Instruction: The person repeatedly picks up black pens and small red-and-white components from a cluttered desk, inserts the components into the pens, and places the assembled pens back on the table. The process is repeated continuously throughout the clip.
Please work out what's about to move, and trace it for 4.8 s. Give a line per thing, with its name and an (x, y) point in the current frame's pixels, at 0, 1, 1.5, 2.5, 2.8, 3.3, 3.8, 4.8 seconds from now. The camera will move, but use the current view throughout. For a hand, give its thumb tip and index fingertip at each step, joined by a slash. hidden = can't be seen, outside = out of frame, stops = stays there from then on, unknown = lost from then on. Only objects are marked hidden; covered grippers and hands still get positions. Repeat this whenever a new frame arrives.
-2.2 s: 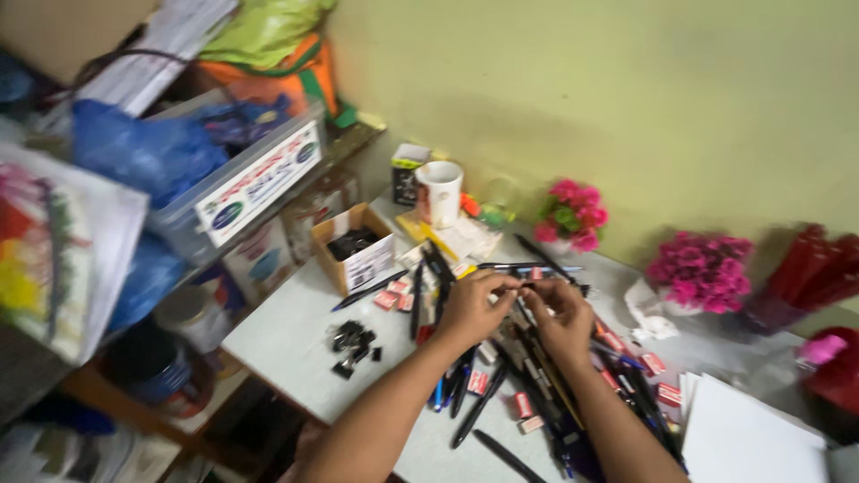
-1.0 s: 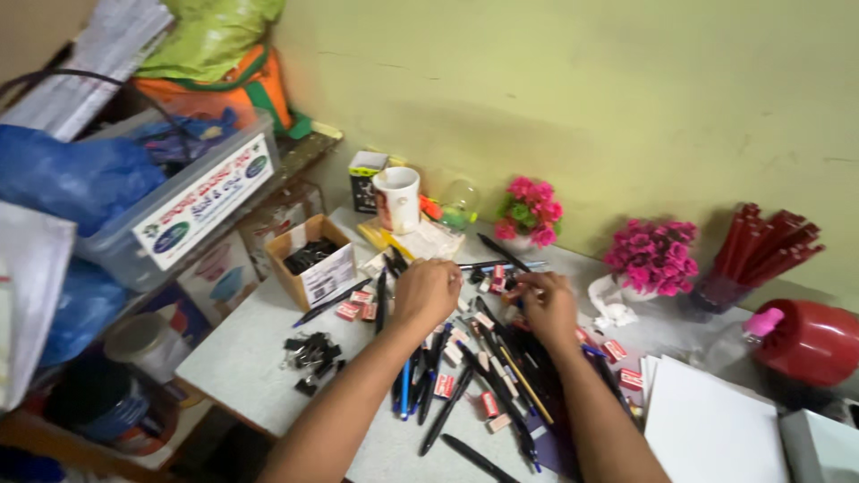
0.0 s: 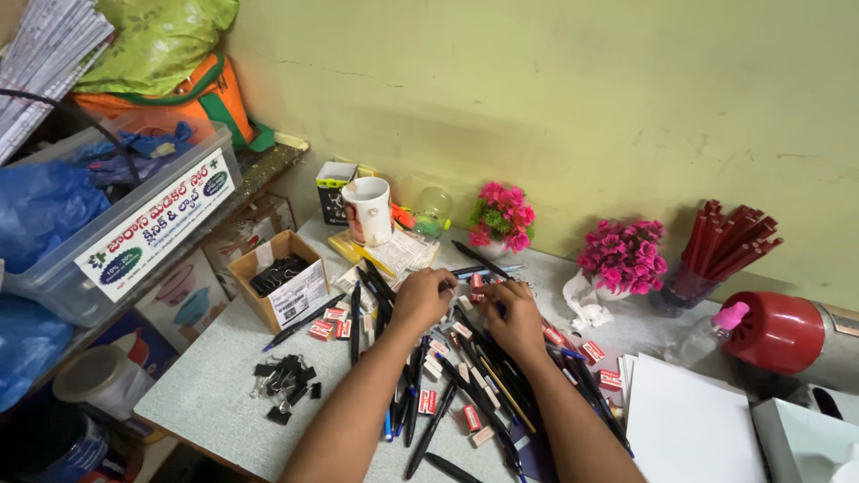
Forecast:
black binder clip: (446, 283) (473, 288) (481, 292) (471, 282) (445, 265) (249, 386) hidden hidden
blue and white pen: (389, 421) (389, 421) (389, 421) (389, 421) (389, 421) (349, 409) (354, 381) (423, 389)
left hand: (452, 294)/(453, 281) (466, 277)/(469, 277) (474, 283)/(464, 275) (469, 281)/(467, 281) (448, 269)/(453, 261) (271, 387)/(266, 373) (339, 391)/(325, 376) (530, 296)/(525, 292)
right hand: (486, 303)/(482, 290) (487, 293)/(487, 285) (487, 297)/(489, 290) (485, 294)/(483, 281) (550, 300)/(549, 289) (359, 450)/(347, 418) (362, 455)/(349, 416) (565, 342)/(560, 338)

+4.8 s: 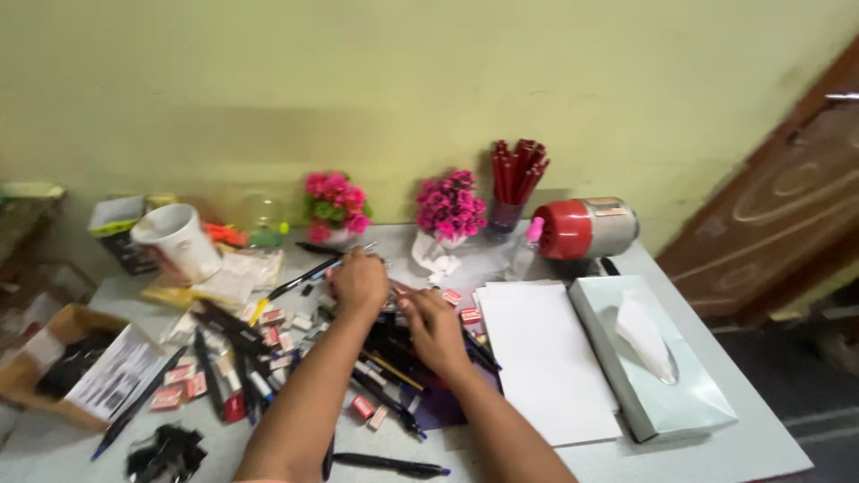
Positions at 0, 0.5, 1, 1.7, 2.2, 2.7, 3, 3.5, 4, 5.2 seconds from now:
black binder clip: hidden hidden hidden hidden (420, 288) (434, 296) (497, 314) (581, 329) (613, 325) (432, 262)
left hand: (376, 267)/(372, 265) (387, 274)/(381, 263) (383, 263)/(382, 258) (400, 275)/(395, 266) (418, 289)/(415, 284) (428, 283)/(418, 287) (504, 327)/(498, 307) (588, 344)/(590, 318) (614, 325)/(615, 316) (434, 264)/(435, 268)
right hand: (405, 303)/(402, 300) (394, 313)/(387, 308) (399, 309)/(393, 304) (407, 307)/(400, 303) (426, 292)/(423, 280) (443, 312)/(441, 283) (501, 325)/(506, 300) (639, 333)/(652, 304) (629, 341)/(648, 304) (525, 298)/(524, 267)

